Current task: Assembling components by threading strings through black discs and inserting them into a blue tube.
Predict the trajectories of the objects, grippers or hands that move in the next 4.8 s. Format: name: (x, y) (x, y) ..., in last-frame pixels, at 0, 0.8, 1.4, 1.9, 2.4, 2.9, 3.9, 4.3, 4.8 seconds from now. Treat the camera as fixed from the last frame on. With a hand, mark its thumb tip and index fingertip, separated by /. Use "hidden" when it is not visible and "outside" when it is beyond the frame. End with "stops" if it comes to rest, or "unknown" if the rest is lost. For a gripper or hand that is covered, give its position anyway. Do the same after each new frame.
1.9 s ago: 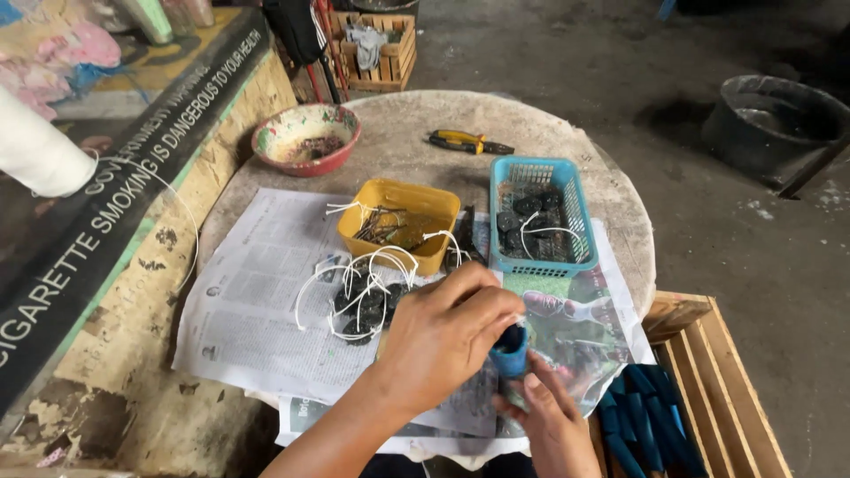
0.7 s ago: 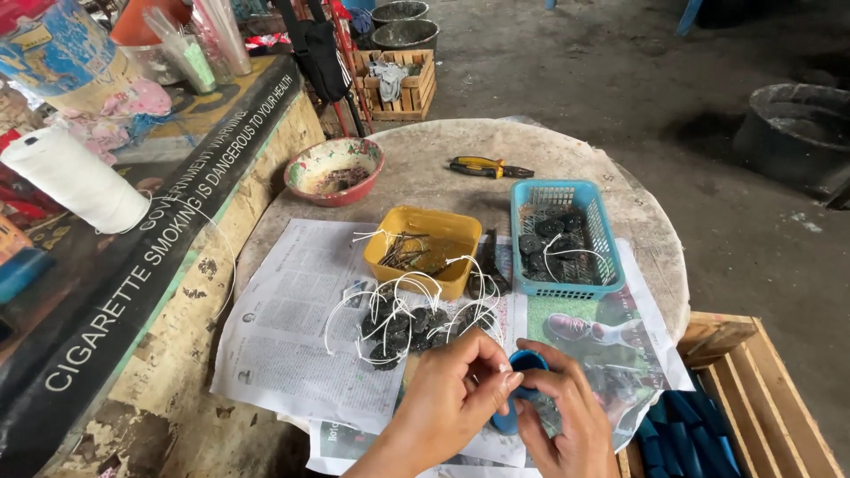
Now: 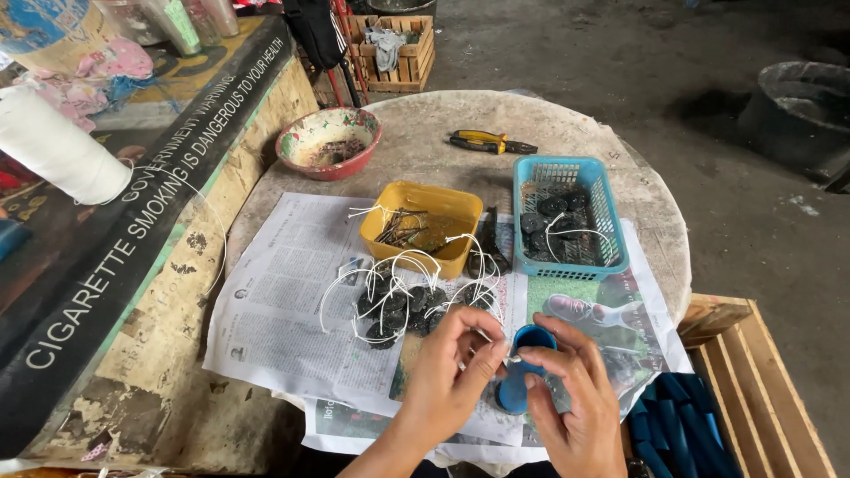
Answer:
blue plastic tube: (523, 369) (525, 367) (527, 365) (525, 362) (523, 356) (519, 342) (522, 356) stops
left hand: (502, 344)/(497, 339) (501, 355)/(496, 356) (502, 351)/(506, 354) (503, 352)/(504, 358) (498, 355)/(500, 357) stops
right hand: (534, 375)/(520, 353) (530, 375)/(525, 353) (531, 376)/(527, 353) (524, 376)/(527, 351) (525, 372)/(521, 343) (500, 352)/(528, 322) (509, 375)/(526, 335) (525, 368)/(527, 351) (527, 371)/(520, 347)

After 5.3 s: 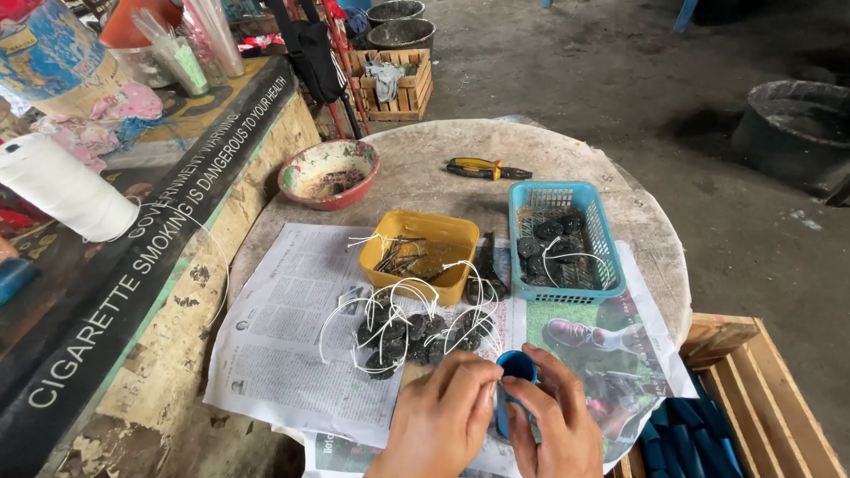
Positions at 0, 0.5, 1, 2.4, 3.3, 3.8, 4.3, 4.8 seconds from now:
blue plastic tube: (513, 389) (514, 387) (514, 387) (520, 413) (518, 400) (510, 404) (514, 401) (514, 397)
white string loop: (499, 384) (502, 375) (505, 367) hidden (518, 359) (517, 367) (518, 360) (519, 360)
left hand: (490, 384)/(493, 373) (492, 379)/(491, 371) (492, 373)/(491, 367) (516, 364)/(511, 375) (509, 365)/(503, 360) (516, 367)/(503, 363) (505, 351)/(495, 358) (501, 329)/(491, 340)
right hand: (512, 404)/(508, 382) (520, 399)/(511, 377) (519, 397)/(519, 363) (527, 384)/(518, 388) (527, 370)/(526, 369) (521, 375)/(518, 372) (529, 372)/(522, 372) (531, 370)/(523, 379)

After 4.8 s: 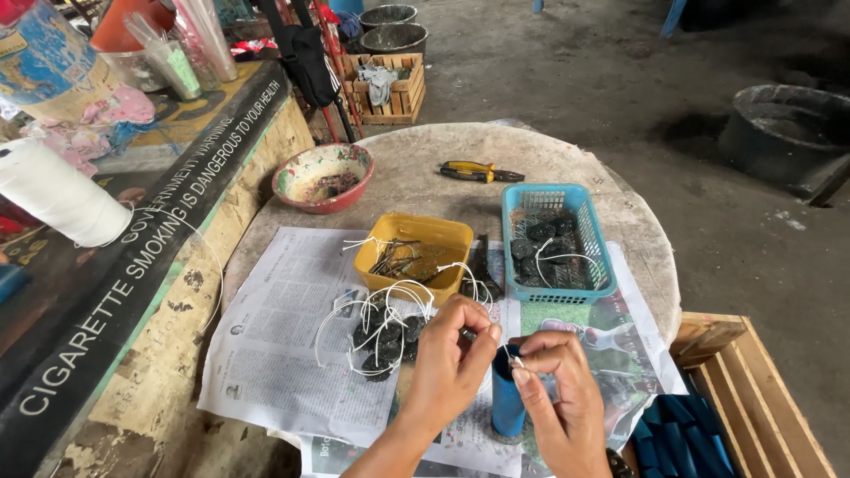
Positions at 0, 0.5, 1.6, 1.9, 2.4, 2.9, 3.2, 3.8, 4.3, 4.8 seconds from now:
blue plastic tube: (507, 393) (506, 418) (511, 407) (527, 395) (528, 416) (525, 402) (515, 403) (515, 407) (519, 405) (515, 397)
white string loop: (511, 357) (516, 393) (499, 407) (512, 407) (532, 407) (535, 354) (536, 343) (534, 349) (532, 372) (528, 374)
thin metal nail: hidden hidden hidden hidden hidden (481, 357) (500, 385) (506, 388) (515, 378) (510, 369)
left hand: (494, 327)/(484, 338) (513, 367)/(508, 367) (405, 260)/(403, 254) (404, 252)/(404, 251) (421, 237)/(422, 229) (475, 361)/(489, 357) (484, 391)/(495, 385) (501, 388)/(508, 379) (502, 382)/(512, 367) (484, 363)/(487, 387)
right hand: (524, 367)/(516, 376) (525, 395)/(522, 389) (525, 393)/(520, 429) (542, 382)/(538, 412) (546, 402)/(545, 424) (548, 360)/(548, 372) (543, 349)/(538, 364) (540, 359)/(538, 371) (539, 371)/(527, 369) (516, 391)/(524, 362)

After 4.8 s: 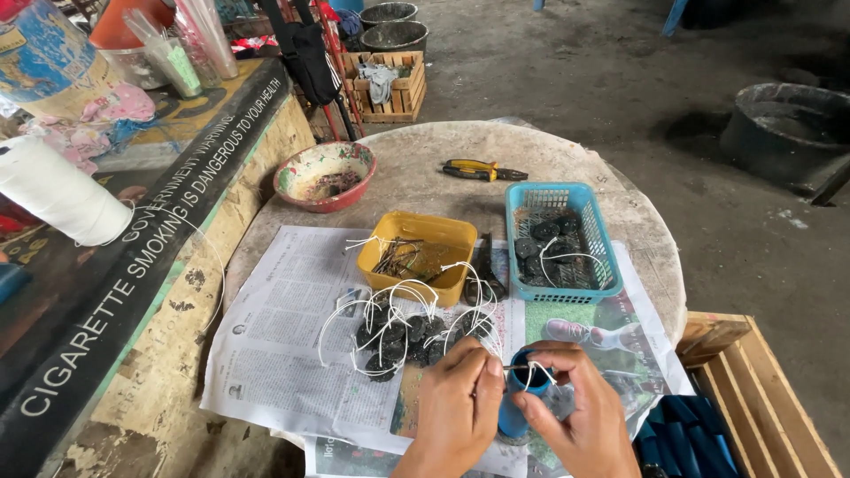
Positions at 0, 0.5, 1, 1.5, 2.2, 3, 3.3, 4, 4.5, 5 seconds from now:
blue plastic tube: (522, 396) (518, 393) (522, 401) (525, 398) (522, 409) (531, 400) (534, 403) (528, 413) (530, 410) (555, 392)
white string loop: (535, 373) (525, 385) (541, 392) (531, 380) (540, 391) (536, 395) (539, 405) (531, 416) (538, 423) (656, 375)
thin metal nail: (518, 368) (511, 375) (523, 392) (517, 384) (522, 396) (524, 393) (530, 400) (518, 414) (522, 419) hidden
left hand: (491, 361)/(494, 385) (484, 371)/(505, 413) (503, 404)/(490, 425) (510, 400)/(486, 416) (508, 410)/(490, 433) (514, 409)/(498, 423) (519, 421)/(503, 433) (505, 424)/(486, 445) (518, 437)/(496, 450) (496, 441)/(474, 371)
right hand: (523, 390)/(531, 361) (516, 402)/(528, 359) (508, 411)/(533, 373) (518, 408)/(526, 361) (550, 404)/(543, 379) (542, 408)/(549, 384) (538, 427)/(558, 378) (530, 431)/(533, 389) (541, 433)/(537, 395) (628, 386)/(648, 355)

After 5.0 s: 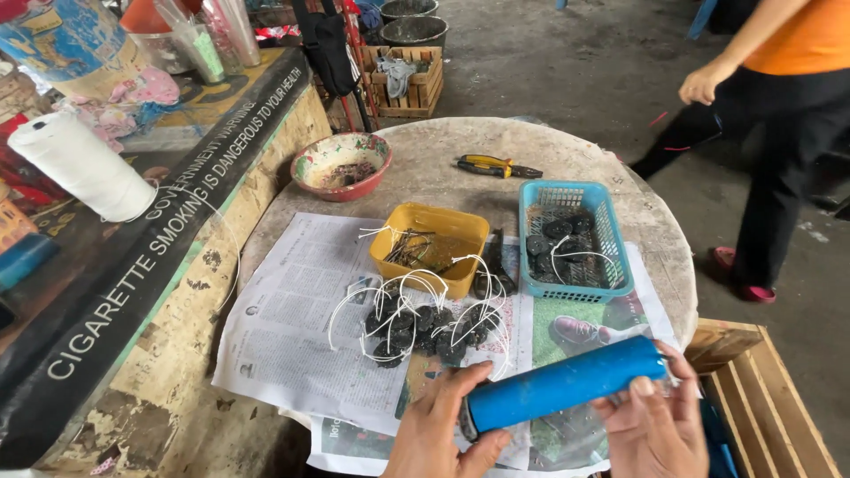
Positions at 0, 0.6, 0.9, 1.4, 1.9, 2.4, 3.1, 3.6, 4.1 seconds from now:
blue plastic tube: (564, 385) (532, 364) (530, 376) (530, 386) (527, 381) (526, 379) (523, 375) (523, 377) (521, 365)
black disc: (466, 418) (519, 327) (525, 344) (539, 355) (535, 352) (534, 353) (535, 347) (536, 349) (504, 347)
left hand: (504, 429)/(485, 361) (542, 350)/(530, 286) (545, 373)/(536, 306) (537, 381)/(529, 329) (534, 375)/(526, 327) (522, 368)/(516, 334) (512, 345)/(511, 332) (510, 340)/(510, 329) (513, 373)/(502, 320)
right hand: (638, 384)/(661, 353) (582, 391)/(568, 371) (568, 394)/(573, 348) (539, 384)/(555, 330) (534, 384)/(550, 330) (529, 376)/(543, 333) (532, 368)/(537, 327) (531, 371)/(538, 327) (511, 376)/(515, 327)

